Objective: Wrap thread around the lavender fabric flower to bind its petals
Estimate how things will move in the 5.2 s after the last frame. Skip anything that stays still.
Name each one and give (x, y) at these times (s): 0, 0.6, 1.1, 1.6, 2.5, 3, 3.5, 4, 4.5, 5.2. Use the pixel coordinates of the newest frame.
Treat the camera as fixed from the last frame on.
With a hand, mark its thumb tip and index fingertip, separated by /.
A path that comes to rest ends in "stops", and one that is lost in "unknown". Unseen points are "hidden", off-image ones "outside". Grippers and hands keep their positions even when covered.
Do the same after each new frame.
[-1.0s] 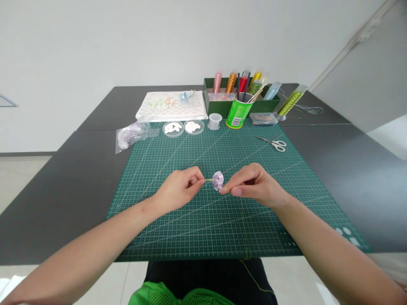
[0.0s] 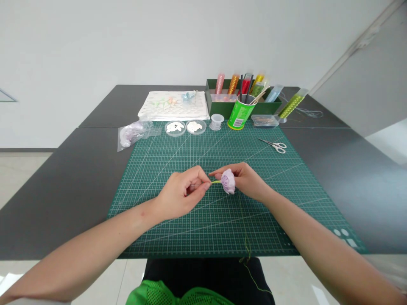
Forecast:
lavender fabric flower with green stem: (228, 181) (209, 155) (216, 170) (227, 189) (228, 195) (227, 194) (240, 212) (237, 211) (222, 170) (212, 155)
thin green thread: (247, 248) (248, 249) (250, 246) (249, 244) (239, 238) (244, 240) (245, 237) (265, 193) (275, 226) (274, 212)
left hand: (208, 184)/(205, 190) (194, 162)/(192, 170) (201, 173)/(198, 179) (208, 188)/(207, 193) (211, 191)/(209, 195) (211, 194)/(211, 195) (217, 202)/(216, 210) (218, 201)/(214, 208) (210, 172)/(205, 179) (204, 165)/(203, 169)
right hand: (213, 177)/(209, 179) (213, 189)/(207, 190) (229, 194)/(214, 196) (247, 175)/(218, 173) (228, 161)/(210, 171) (233, 154)/(210, 171) (222, 161)/(228, 177) (252, 143)/(248, 154) (227, 161)/(218, 147) (215, 173)/(211, 177)

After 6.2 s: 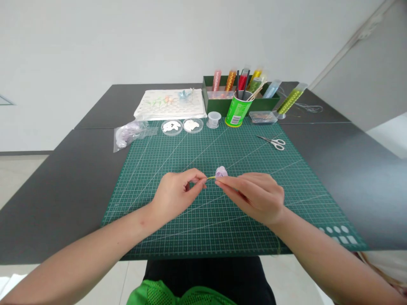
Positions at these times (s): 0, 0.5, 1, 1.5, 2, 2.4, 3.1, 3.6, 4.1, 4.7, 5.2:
lavender fabric flower with green stem: (221, 174) (231, 202) (233, 190) (211, 159) (215, 166) (228, 192) (216, 167) (201, 151) (208, 161) (228, 198) (234, 196)
thin green thread: (277, 236) (272, 225) (267, 221) (268, 223) (268, 226) (262, 219) (257, 214) (254, 214) (256, 221) (257, 219) (253, 216)
left hand: (205, 181)/(206, 185) (211, 200)/(212, 205) (210, 194)/(209, 199) (195, 169)/(194, 176) (201, 175)/(198, 181) (213, 192)/(208, 199) (201, 176)/(198, 182) (191, 159)/(187, 166) (197, 168)/(194, 174) (212, 197)/(209, 203) (215, 203)/(211, 206)
right hand: (221, 184)/(212, 187) (218, 175)/(216, 178) (209, 180)/(214, 185) (210, 190)/(212, 196) (219, 186)/(218, 191) (214, 160)/(216, 164) (209, 178)/(217, 184) (208, 182)/(210, 187) (217, 184)/(214, 186) (218, 171)/(217, 173) (212, 172)/(209, 174)

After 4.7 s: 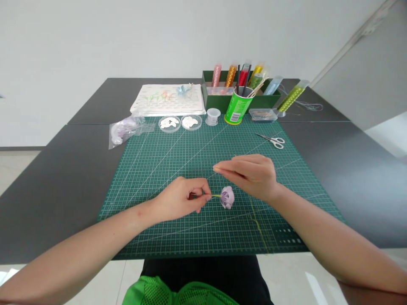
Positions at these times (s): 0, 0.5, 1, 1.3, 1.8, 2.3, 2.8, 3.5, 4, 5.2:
lavender fabric flower with green stem: (226, 197) (232, 196) (212, 161) (214, 164) (212, 164) (210, 161) (209, 161) (212, 158) (215, 154) (203, 152)
thin green thread: (256, 220) (252, 216) (249, 217) (250, 217) (246, 214) (248, 220) (254, 231) (250, 227) (249, 226) (246, 222)
left hand: (209, 197)/(206, 203) (213, 202)/(208, 206) (197, 175)/(194, 179) (198, 173)/(198, 169) (198, 173)/(198, 177) (199, 171)/(197, 175) (199, 172)/(198, 176) (204, 172)/(204, 177) (204, 173)/(207, 175) (192, 162)/(189, 169)
right hand: (216, 170)/(215, 172) (210, 171)/(207, 173) (206, 188)/(206, 192) (207, 201)/(209, 204) (211, 169)/(202, 165) (210, 178)/(194, 159) (197, 169)/(195, 168) (202, 168)/(200, 172) (207, 164)/(203, 165) (202, 179)/(201, 183)

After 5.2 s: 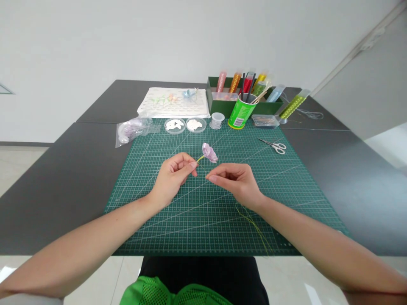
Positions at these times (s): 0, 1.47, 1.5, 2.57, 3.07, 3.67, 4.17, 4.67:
lavender fabric flower with green stem: (209, 153) (217, 164) (215, 162) (217, 175) (227, 192) (219, 167) (213, 160) (203, 148)
thin green thread: (250, 220) (252, 216) (252, 216) (253, 216) (252, 214) (251, 216) (250, 215) (252, 212)
left hand: (198, 162)/(195, 169) (205, 170)/(196, 178) (204, 168)/(195, 176) (202, 177)/(199, 184) (210, 190)/(205, 196) (202, 171)/(200, 177) (199, 169)/(201, 170) (193, 159)/(194, 162)

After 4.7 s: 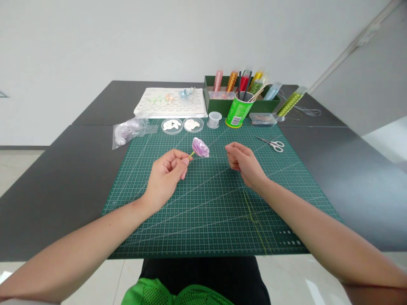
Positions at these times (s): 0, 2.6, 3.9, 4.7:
lavender fabric flower with green stem: (200, 148) (214, 158) (237, 189) (229, 190)
left hand: (190, 160)/(191, 162) (196, 169)/(198, 173) (219, 201)/(221, 205) (209, 188)/(212, 194)

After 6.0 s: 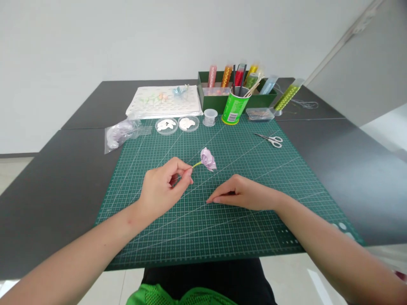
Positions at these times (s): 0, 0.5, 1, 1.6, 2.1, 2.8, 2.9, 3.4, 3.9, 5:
lavender fabric flower with green stem: (207, 160) (212, 173) (232, 206) (225, 185) (217, 174) (214, 171) (214, 170) (211, 167) (212, 171) (233, 206)
left hand: (188, 171)/(188, 177) (193, 178)/(193, 185) (213, 207)/(210, 209) (201, 191)/(203, 196) (198, 178)/(201, 176) (196, 179)/(197, 182) (196, 178)/(198, 182) (193, 178)/(195, 181) (194, 176)/(195, 174) (212, 202)/(213, 203)
right hand: (213, 201)/(204, 205) (230, 211)/(213, 210) (223, 174)/(216, 170) (213, 196)/(203, 195) (215, 215)/(201, 212) (222, 161)/(227, 165) (226, 159)/(232, 157) (206, 199)/(191, 191) (215, 209)/(203, 209) (218, 176)/(208, 173)

